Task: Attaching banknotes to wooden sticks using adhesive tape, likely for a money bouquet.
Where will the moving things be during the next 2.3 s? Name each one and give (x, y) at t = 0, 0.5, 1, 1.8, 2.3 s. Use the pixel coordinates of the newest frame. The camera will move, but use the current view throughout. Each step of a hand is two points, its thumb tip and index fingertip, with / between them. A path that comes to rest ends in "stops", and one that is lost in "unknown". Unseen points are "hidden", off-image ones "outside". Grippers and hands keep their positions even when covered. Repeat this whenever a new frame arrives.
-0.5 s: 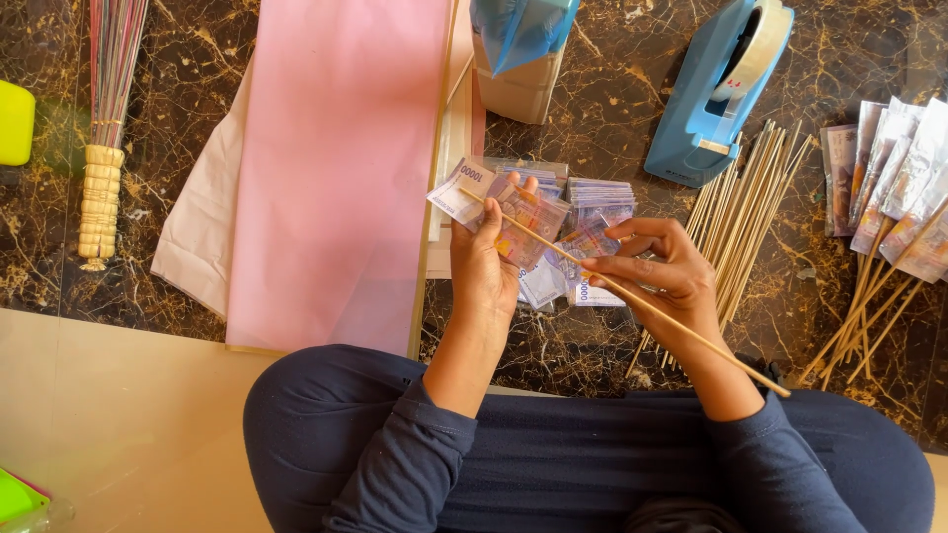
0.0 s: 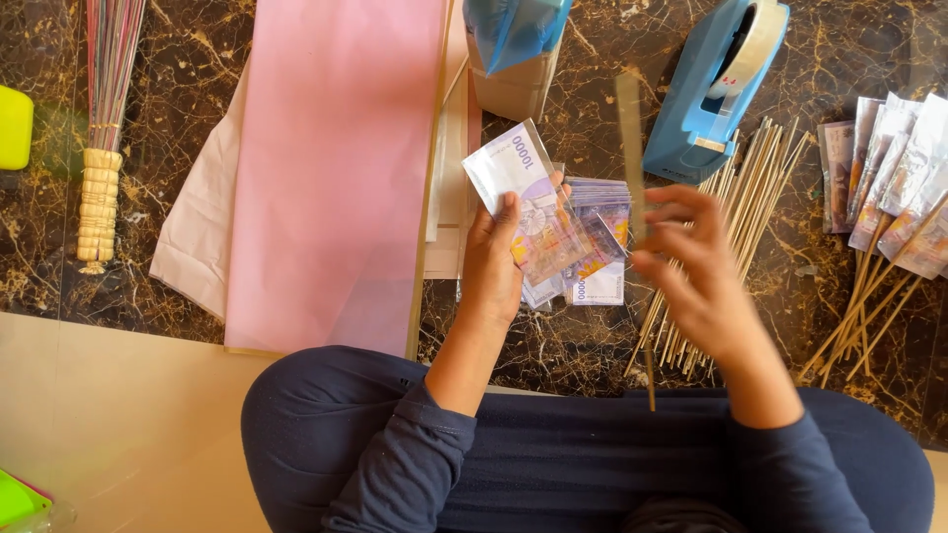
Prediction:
10000 banknote in clear plastic sleeve: (526, 204) (494, 199) (507, 194) (516, 199) (521, 202)
thin wooden stick: (640, 241) (578, 227) (538, 260) (543, 263) (544, 264)
left hand: (512, 192)/(524, 172) (480, 177)/(499, 169) (510, 183)/(514, 162) (520, 191)/(523, 163) (519, 195)/(524, 168)
right hand: (636, 251)/(639, 268) (574, 242)/(592, 250) (540, 269)/(556, 272) (547, 272)/(556, 263) (548, 272)/(547, 254)

